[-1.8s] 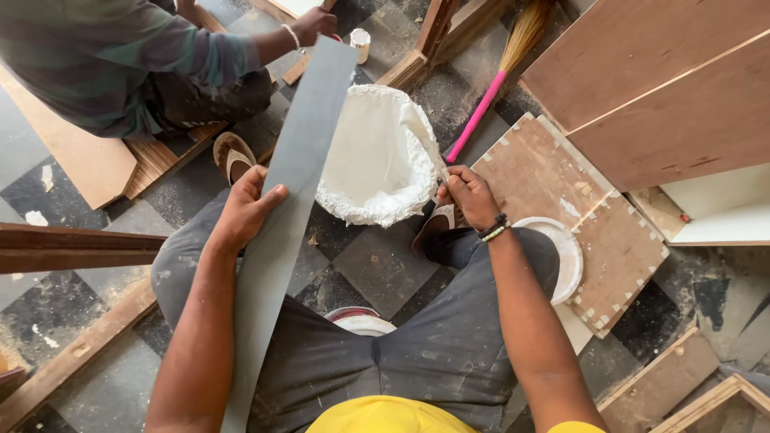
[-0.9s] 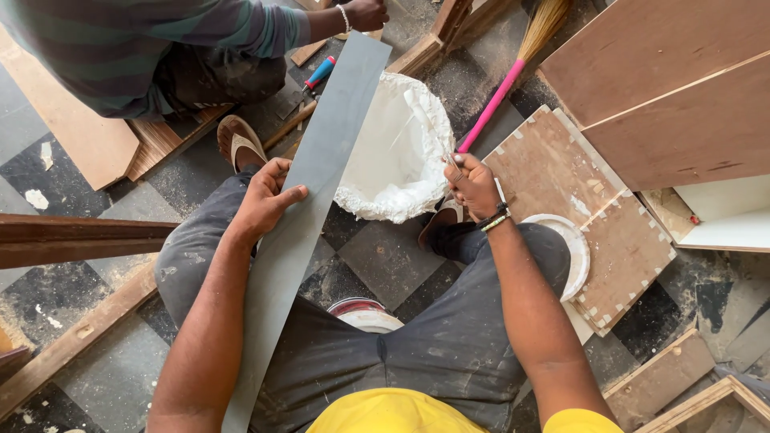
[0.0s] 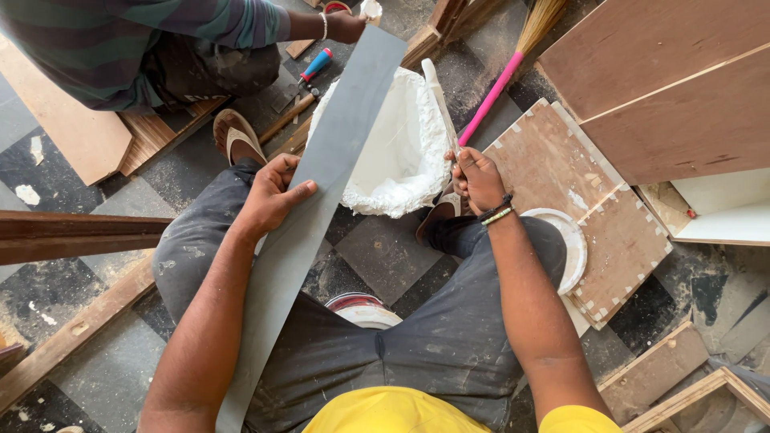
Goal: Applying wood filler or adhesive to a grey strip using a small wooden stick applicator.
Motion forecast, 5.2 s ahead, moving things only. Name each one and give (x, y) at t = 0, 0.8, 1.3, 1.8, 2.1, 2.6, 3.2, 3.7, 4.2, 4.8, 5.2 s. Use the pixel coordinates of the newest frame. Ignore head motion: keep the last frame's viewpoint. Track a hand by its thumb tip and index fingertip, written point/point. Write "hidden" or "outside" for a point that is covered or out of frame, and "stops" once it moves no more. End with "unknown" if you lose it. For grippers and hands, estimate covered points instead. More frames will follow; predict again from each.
long grey laminate strip: (301, 219) (316, 232) (291, 237) (314, 217) (308, 215) (304, 223) (301, 244) (306, 241) (302, 236) stops
flat wooden applicator stick: (443, 111) (408, 123) (399, 157) (398, 167) (420, 114) (400, 159) (432, 144) (415, 148) (439, 106) (417, 97) (441, 41)
left hand: (314, 183)/(308, 169) (330, 198)/(328, 177) (333, 163)/(330, 143) (329, 173)/(336, 146) (324, 176)/(336, 148) (318, 175)/(327, 146) (314, 198)/(315, 176) (320, 197)/(326, 170) (319, 191)/(323, 163) stops
right hand: (463, 150)/(449, 159) (435, 156)/(426, 168) (431, 182)/(423, 190) (438, 190)/(428, 199) (440, 160)/(438, 140) (420, 189)/(417, 172) (446, 189)/(449, 170) (442, 179)/(443, 164) (469, 143)/(475, 124) (454, 124)/(453, 107) (466, 83)/(469, 65)

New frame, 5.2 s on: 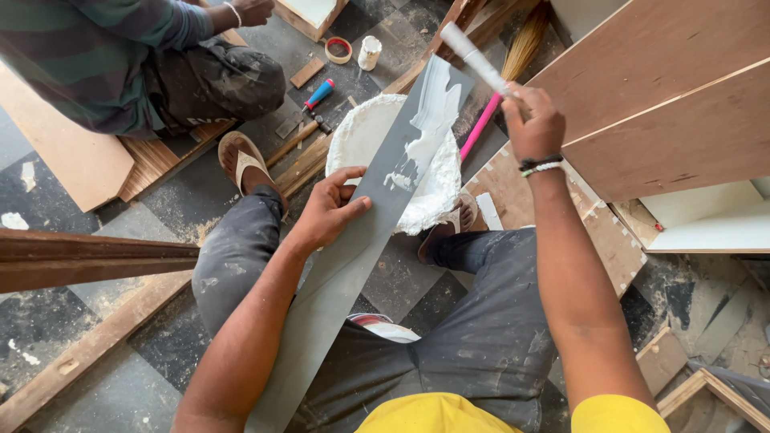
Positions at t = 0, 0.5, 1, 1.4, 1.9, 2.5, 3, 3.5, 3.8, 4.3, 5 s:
flat wooden applicator stick: (481, 65) (449, 138) (495, 85) (448, 129) (464, 69) (452, 114) (449, 141) (454, 121) (452, 138) (440, 136) (461, 132)
right hand: (504, 103)/(507, 87) (485, 161)/(486, 145) (517, 121)/(522, 106) (485, 149)/(485, 134) (490, 106)/(494, 91) (473, 138)/(476, 127) (468, 156)/(469, 144) (472, 156)/(472, 148) (468, 164)/(471, 156) (461, 169)/(463, 159) (473, 162)/(476, 155)

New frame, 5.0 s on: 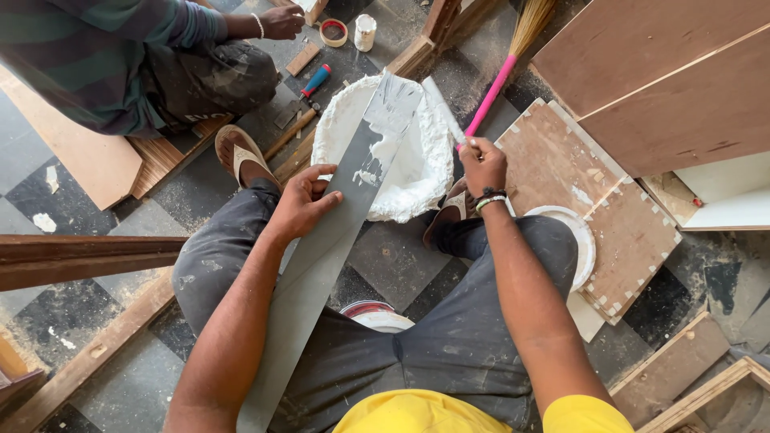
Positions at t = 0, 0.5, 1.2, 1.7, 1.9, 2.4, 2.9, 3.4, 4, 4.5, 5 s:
flat wooden applicator stick: (448, 117) (445, 123) (430, 129) (434, 119) (427, 126) (416, 133) (402, 139) (391, 154) (410, 149) (381, 179) (371, 170)
right hand: (462, 147)/(465, 140) (459, 150)/(463, 141) (450, 155)/(453, 144) (454, 152)/(454, 143) (451, 156)/(450, 150) (439, 161)/(437, 153) (421, 166)/(418, 160) (405, 175)/(405, 169) (430, 184)/(431, 178) (405, 195)/(403, 189) (393, 185)/(392, 179)

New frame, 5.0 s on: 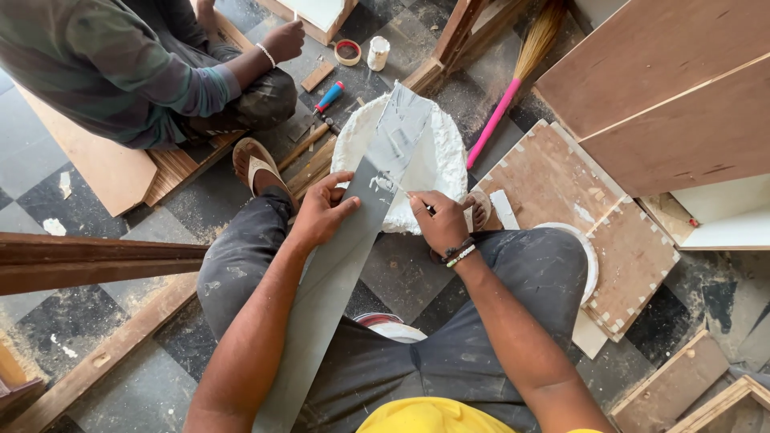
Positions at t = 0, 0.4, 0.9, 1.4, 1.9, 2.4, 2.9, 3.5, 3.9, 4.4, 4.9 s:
flat wooden applicator stick: (393, 183) (418, 165) (437, 149) (394, 173) (432, 197) (554, 116) (449, 124) (400, 175) (403, 210) (424, 183) (396, 200)
right hand: (415, 197)/(413, 191) (429, 198)/(432, 191) (457, 183)/(459, 172) (411, 193)/(412, 183) (444, 221)/(445, 211) (496, 173)/(499, 163) (474, 164)/(462, 158) (428, 196)/(423, 190) (427, 237)/(424, 223) (451, 207)/(447, 195) (413, 223)/(411, 211)

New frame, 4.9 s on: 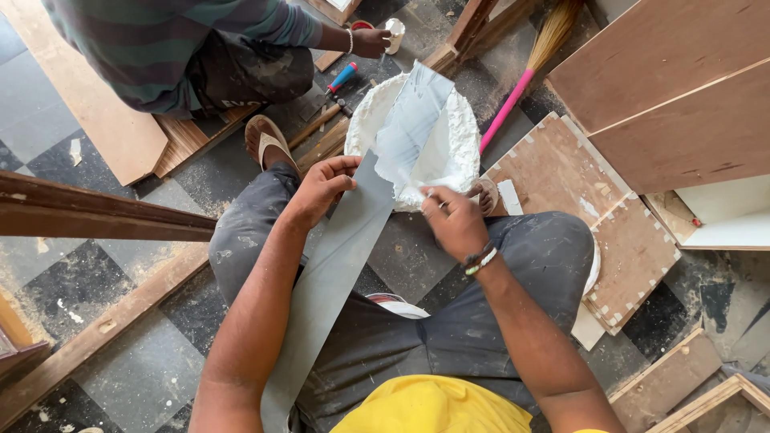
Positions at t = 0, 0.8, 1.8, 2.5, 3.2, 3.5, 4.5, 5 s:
long grey laminate strip: (346, 238) (350, 232) (352, 232) (347, 237) (351, 234) (354, 234) (344, 183) (355, 155)
flat wooden applicator stick: (407, 180) (406, 187) (392, 159) (402, 174) (448, 159) (398, 196) (437, 148) (435, 158)
left hand: (353, 184)/(366, 163) (352, 184)/(354, 144) (356, 186)/(344, 141) (353, 185)/(337, 133) (357, 187)/(340, 137) (359, 187)/(344, 137) (343, 153)/(348, 133) (346, 153)/(348, 136)
right hand: (423, 204)/(421, 192) (423, 215)/(430, 212) (419, 196)/(426, 190) (418, 191)/(421, 187) (438, 206)/(437, 203) (379, 235)/(385, 238) (459, 176)/(457, 167) (412, 168)/(413, 166)

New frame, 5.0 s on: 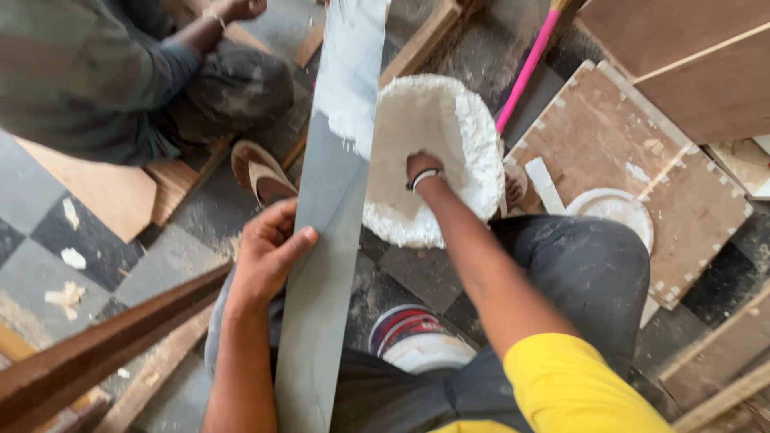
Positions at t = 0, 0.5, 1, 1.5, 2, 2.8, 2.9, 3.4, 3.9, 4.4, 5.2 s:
long grey laminate strip: (327, 229) (326, 233) (320, 282) (324, 274) (325, 273) (320, 287) (320, 280) (322, 285) (322, 280) (321, 286) (328, 273)
flat wooden applicator stick: (434, 178) (434, 183) (449, 171) (458, 164) (453, 157) (404, 174) (401, 167) (414, 207) (414, 122) (366, 145) (434, 112)
left hand: (314, 232)/(316, 205) (316, 218)/(318, 190) (324, 220)/(325, 190) (326, 217)/(326, 189) (328, 225)/(329, 196) (328, 227)/(329, 194) (328, 228)/(330, 195) stops
right hand: (414, 171)/(414, 167) (456, 180)/(452, 178) (485, 204)/(474, 204) (481, 197)/(463, 202) (480, 195)/(459, 207) (448, 211)/(440, 214) (449, 202)/(440, 219) (472, 237)/(464, 255) (455, 135)/(447, 125) (423, 179)/(413, 168) (464, 158)/(465, 127)

